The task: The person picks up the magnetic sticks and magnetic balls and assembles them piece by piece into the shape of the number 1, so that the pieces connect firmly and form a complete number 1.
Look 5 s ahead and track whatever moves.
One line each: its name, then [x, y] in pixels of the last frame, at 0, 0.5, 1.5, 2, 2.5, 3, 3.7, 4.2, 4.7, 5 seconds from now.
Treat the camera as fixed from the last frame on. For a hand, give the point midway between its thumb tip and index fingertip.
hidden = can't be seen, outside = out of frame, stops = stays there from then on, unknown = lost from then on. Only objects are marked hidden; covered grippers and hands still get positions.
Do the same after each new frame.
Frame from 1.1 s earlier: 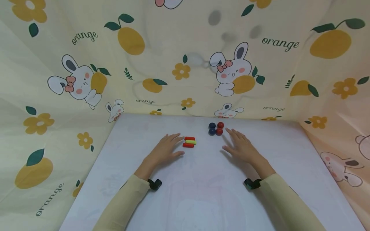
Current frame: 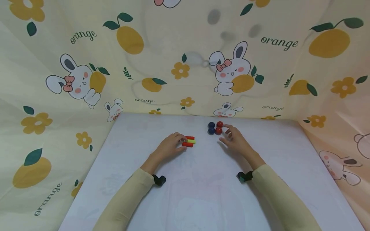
red magnetic stick: [187, 145] [188, 145] [187, 148] [190, 152] [194, 155] [199, 158] [203, 160] stops
red magnetic ball: [219, 131] [219, 131] [219, 131] [219, 131] [219, 132] [220, 133] [221, 134] [218, 137] [214, 143] [212, 145]
left hand: [190, 145] [190, 147] [191, 150] [195, 153] [198, 155] [203, 158] [207, 160] stops
right hand: [225, 132] [224, 131] [222, 131] [222, 132] [222, 133] [224, 133] [225, 134] [222, 138] [218, 143] [217, 145]

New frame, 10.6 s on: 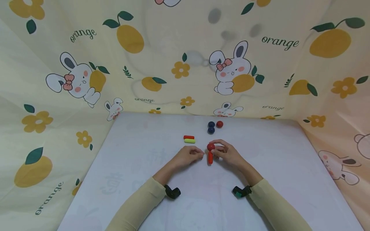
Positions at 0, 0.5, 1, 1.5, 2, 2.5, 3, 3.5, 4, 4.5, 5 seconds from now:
left hand: [207, 154] [207, 144] [210, 137] [212, 132] [213, 132] [215, 131] [214, 131] [214, 131] [213, 129] [212, 131] [209, 133]

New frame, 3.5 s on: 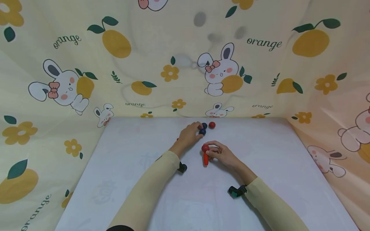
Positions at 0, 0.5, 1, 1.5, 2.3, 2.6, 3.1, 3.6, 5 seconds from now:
dark blue magnetic ball: [202, 132] [201, 132] [200, 132] [198, 134] [195, 145] [194, 148] [194, 155] [196, 160] [203, 165]
left hand: [206, 132] [205, 130] [204, 132] [201, 134] [199, 144] [198, 147] [198, 155] [201, 161] [207, 164]

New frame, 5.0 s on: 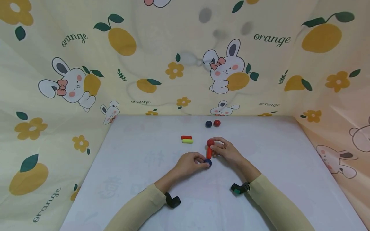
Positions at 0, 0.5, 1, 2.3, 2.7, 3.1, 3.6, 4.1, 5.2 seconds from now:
right hand: [214, 143] [214, 143] [214, 143] [213, 143] [214, 143] [214, 143] [213, 143] [214, 143] [215, 152]

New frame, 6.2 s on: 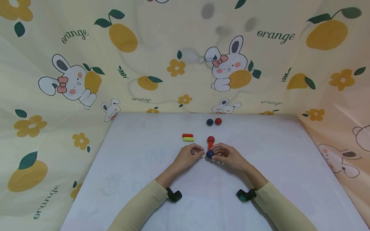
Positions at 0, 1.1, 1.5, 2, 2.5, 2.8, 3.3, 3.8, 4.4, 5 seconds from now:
yellow magnetic stick: [188, 139] [189, 139] [189, 139] [190, 141] [190, 142] [190, 142] [191, 144] [195, 149] [199, 156] [204, 162]
left hand: [208, 151] [193, 141] [193, 140] [193, 141] [194, 142] [195, 143] [195, 144] [199, 149] [203, 155] [208, 160]

